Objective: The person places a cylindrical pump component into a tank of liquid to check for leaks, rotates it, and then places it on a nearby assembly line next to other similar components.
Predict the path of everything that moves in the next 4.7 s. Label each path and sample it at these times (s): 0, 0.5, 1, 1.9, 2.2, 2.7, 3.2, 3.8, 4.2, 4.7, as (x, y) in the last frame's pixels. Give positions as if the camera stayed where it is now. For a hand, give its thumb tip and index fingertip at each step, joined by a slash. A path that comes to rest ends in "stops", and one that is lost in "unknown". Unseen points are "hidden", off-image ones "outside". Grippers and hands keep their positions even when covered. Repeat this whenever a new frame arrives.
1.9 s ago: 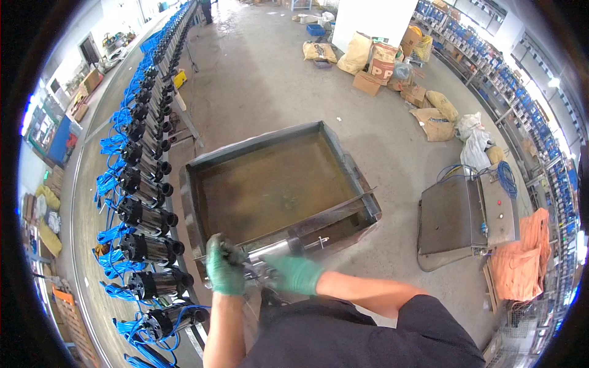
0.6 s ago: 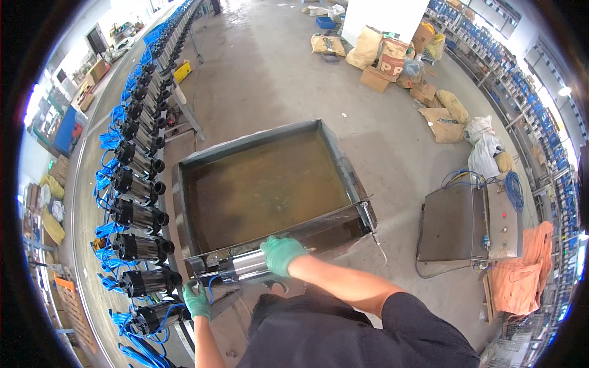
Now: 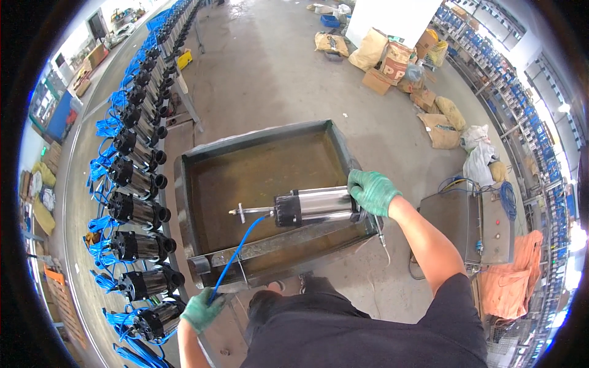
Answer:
steel and black pump with blue cable: (318, 206) (284, 202) (268, 207) stops
metal T-shaped air valve fitting: (248, 212) (242, 211) (235, 214) (229, 210) stops
left hand: (221, 301)/(217, 298) (216, 234)/(212, 242) stops
right hand: (353, 189)/(353, 188) (304, 191)/(307, 183) (289, 197)/(288, 187) (336, 189)/(337, 187) stops

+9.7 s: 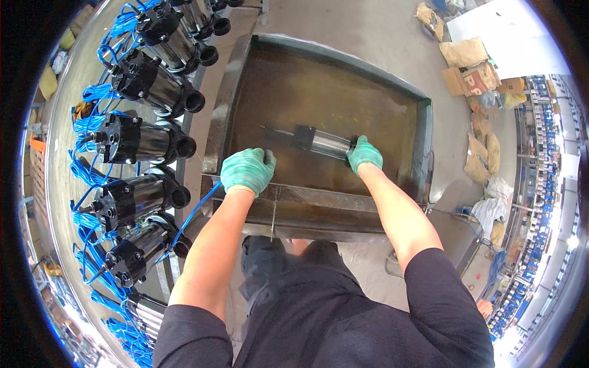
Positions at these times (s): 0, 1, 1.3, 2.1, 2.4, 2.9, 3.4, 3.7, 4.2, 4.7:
steel and black pump with blue cable: (326, 144) (327, 229) (309, 223) (307, 215) (308, 215) (305, 210) (305, 215) (301, 209) (304, 214) (308, 219)
metal T-shaped air valve fitting: (277, 131) (240, 204) (239, 216) (239, 193) (243, 197) (240, 194) (241, 201) (235, 192) (239, 200) (241, 206)
left hand: (268, 152)/(258, 162) (119, 251)/(137, 273) (176, 280)/(184, 290) (234, 193)/(228, 196) (233, 201)/(232, 190) (236, 197)/(234, 191) (235, 206)/(235, 195) (228, 183)/(229, 188) (231, 189)/(227, 199) (230, 195)/(231, 198)
right hand: (351, 149)/(361, 143) (369, 206)/(369, 199) (348, 218)/(349, 208) (348, 215)/(350, 208) (346, 217)/(346, 209) (345, 210)/(346, 205) (342, 212)/(344, 206) (345, 215)/(344, 208) (349, 215)/(348, 209) (350, 215)/(350, 210)

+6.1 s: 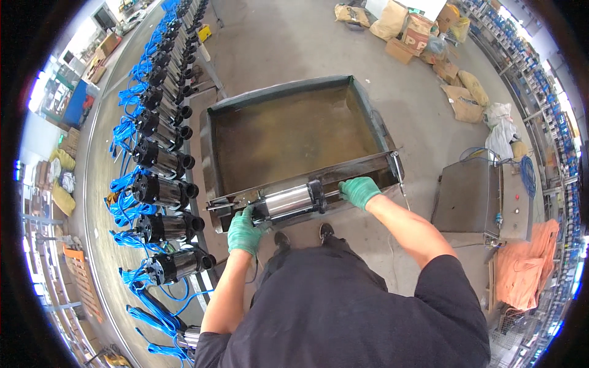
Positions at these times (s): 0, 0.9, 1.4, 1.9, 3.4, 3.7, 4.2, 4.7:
steel and black pump with blue cable: (289, 201) (284, 202) (288, 201) (287, 204) (346, 183) (339, 186) (339, 185) (288, 201)
left hand: (266, 225)/(251, 207) (263, 225)/(249, 209) (267, 225)/(250, 207) (239, 243)/(229, 241) (302, 201)/(301, 211) (306, 204)/(306, 214) (306, 203)/(305, 211) (220, 217)/(228, 223)
right hand: (340, 197)/(344, 190) (337, 194)/(326, 184) (337, 193)/(340, 197) (340, 196)/(329, 185) (381, 182)/(383, 174) (362, 183)/(364, 176) (358, 182)/(359, 177) (325, 184)/(326, 174)

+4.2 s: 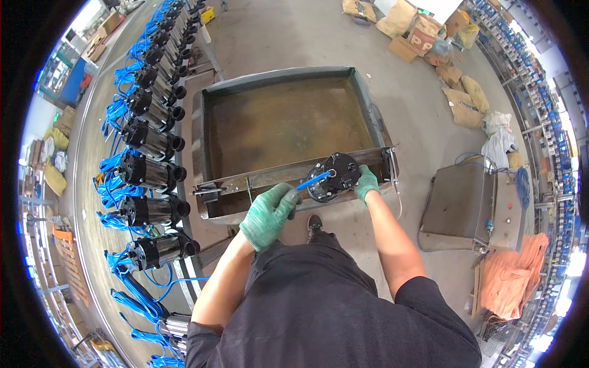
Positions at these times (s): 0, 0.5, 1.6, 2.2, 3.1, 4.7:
steel and black pump with blue cable: (334, 178) (285, 187) (295, 181) (281, 189) (184, 295) (174, 301)
steel and black pump with blue cable: (161, 250) (161, 250) (161, 250) (161, 250) (161, 250) (251, 222)
left hand: (298, 193)/(296, 201) (208, 200)/(215, 207) (204, 198)/(212, 203) (208, 271)/(199, 257) (86, 349)/(87, 351) (174, 230)/(199, 238)
right hand: (353, 176)/(355, 171) (319, 175)/(322, 164) (332, 174)/(330, 159) (311, 173)/(304, 163) (200, 283)/(202, 273) (285, 228)/(279, 207)

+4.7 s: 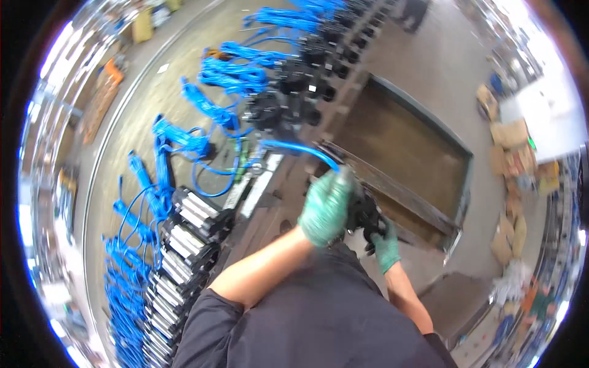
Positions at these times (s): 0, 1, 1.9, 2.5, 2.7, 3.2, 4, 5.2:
steel and black pump with blue cable: (361, 210) (377, 202) (377, 200) (373, 196) (370, 195) (364, 191) (369, 194) (364, 191)
metal T-handle wrench: hidden hidden hidden hidden hidden (440, 243) (411, 222) (433, 260)
left hand: (349, 172)/(354, 195) (342, 202)/(337, 198) (354, 212)/(344, 208) (345, 204)/(336, 203) (342, 204)/(328, 199) (353, 192)/(339, 171) (360, 196)/(343, 175) (346, 186)/(333, 171)
right hand: (370, 232)/(376, 213) (415, 211)/(415, 209) (415, 205)/(418, 203) (419, 215)/(424, 210) (435, 248)/(442, 247) (438, 247)/(440, 245) (415, 218)/(411, 219) (435, 267)/(432, 265)

